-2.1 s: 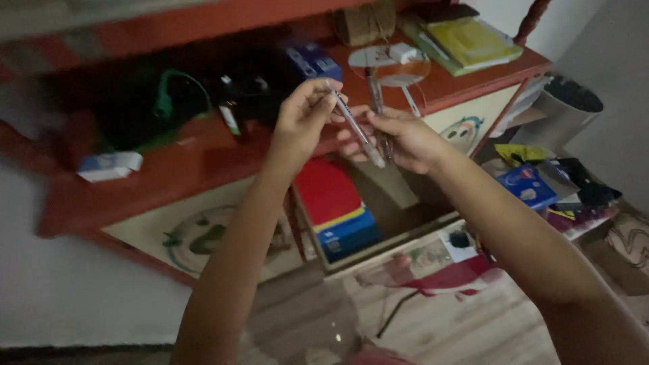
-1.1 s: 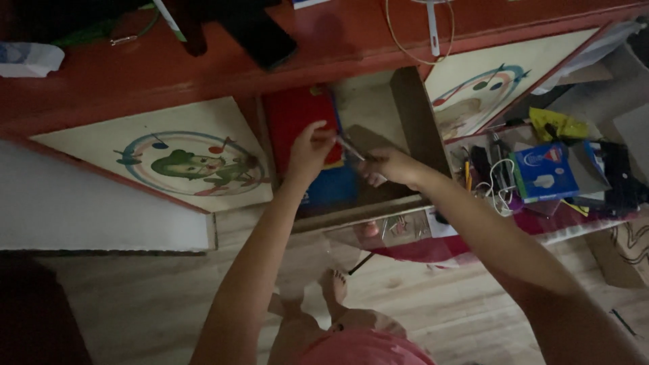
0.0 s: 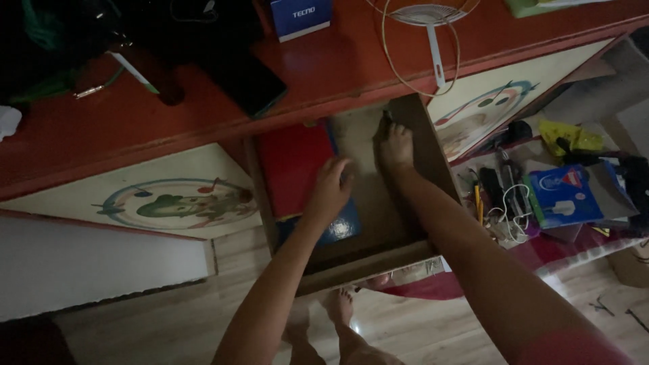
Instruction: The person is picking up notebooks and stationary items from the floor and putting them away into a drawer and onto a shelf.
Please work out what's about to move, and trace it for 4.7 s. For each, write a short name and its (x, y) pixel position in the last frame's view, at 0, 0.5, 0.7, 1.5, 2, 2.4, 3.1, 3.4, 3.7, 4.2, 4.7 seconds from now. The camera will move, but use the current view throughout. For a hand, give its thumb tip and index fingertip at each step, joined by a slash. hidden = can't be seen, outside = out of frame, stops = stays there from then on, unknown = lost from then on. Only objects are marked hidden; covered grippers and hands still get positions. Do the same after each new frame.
bunch of pens: (389, 122) (424, 134) (424, 134) hidden hidden hidden hidden hidden hidden hidden hidden
left hand: (352, 176)/(351, 159) (381, 159)/(379, 143) (425, 149)/(429, 137) outside outside outside outside outside outside outside outside
right hand: (384, 150)/(392, 143) (408, 161)/(411, 153) (493, 166)/(471, 152) outside outside outside outside outside outside outside outside

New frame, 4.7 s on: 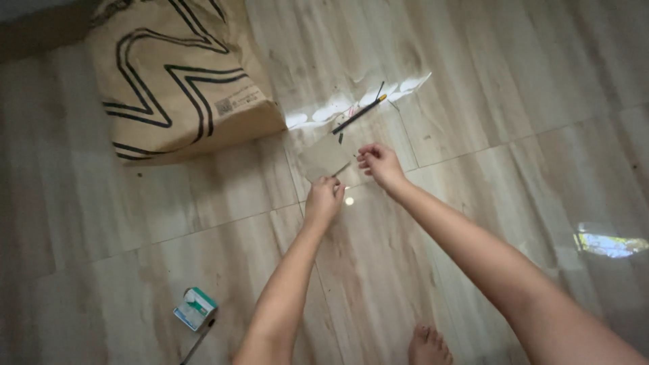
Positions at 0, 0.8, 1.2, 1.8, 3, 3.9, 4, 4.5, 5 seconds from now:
green pencil: (341, 170) (339, 181) (329, 155) (328, 147) (284, 203) (290, 185) (293, 181) (297, 147) (324, 63)
black pencil with yellow end: (359, 115) (384, 124) (382, 122) (341, 148) (292, 201) (301, 184) (303, 178) (308, 145) (339, 66)
small white, green and blue box: (195, 309) (195, 309) (195, 309) (195, 309) (241, 242) (239, 216) (237, 212) (223, 179) (115, 106)
clear pen with black cap: (198, 343) (198, 343) (198, 343) (198, 343) (198, 343) (198, 343) (239, 278) (223, 210) (71, 151)
left hand: (341, 186)/(337, 183) (331, 186)/(326, 178) (328, 179)/(323, 176) (325, 169)/(320, 165) (223, 266)/(220, 257) (245, 257)/(237, 242) (245, 265)/(241, 254) (219, 198)/(219, 192) (138, 114)/(144, 94)
right hand: (366, 154)/(360, 152) (370, 136)/(365, 127) (374, 127)/(371, 118) (334, 126)/(332, 125) (246, 226)/(245, 223) (235, 223)/(242, 206) (233, 218)/(240, 204) (228, 181)/(242, 181) (171, 107)/(182, 101)

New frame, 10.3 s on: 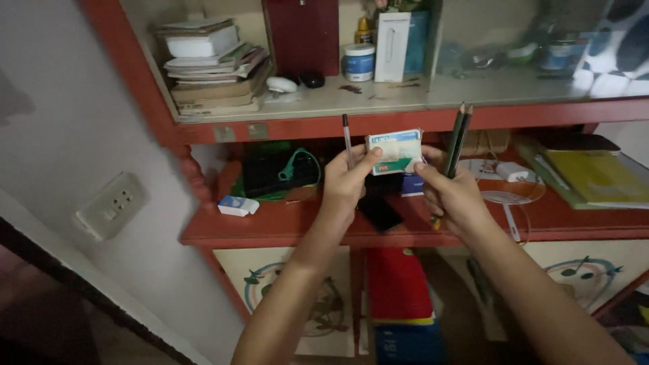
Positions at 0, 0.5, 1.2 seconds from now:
green pencil: (448, 162) (453, 147) (417, 91)
black pencil with yellow end: (453, 166) (458, 152) (421, 96)
small white, green and blue box: (394, 152) (399, 135) (369, 88)
clear pen with black cap: (349, 152) (355, 133) (344, 78)
left hand: (376, 150)/(377, 149) (383, 138)/(378, 139) (363, 97)/(351, 74)
right hand: (418, 166)/(414, 153) (424, 149)/(419, 138) (396, 83)/(392, 90)

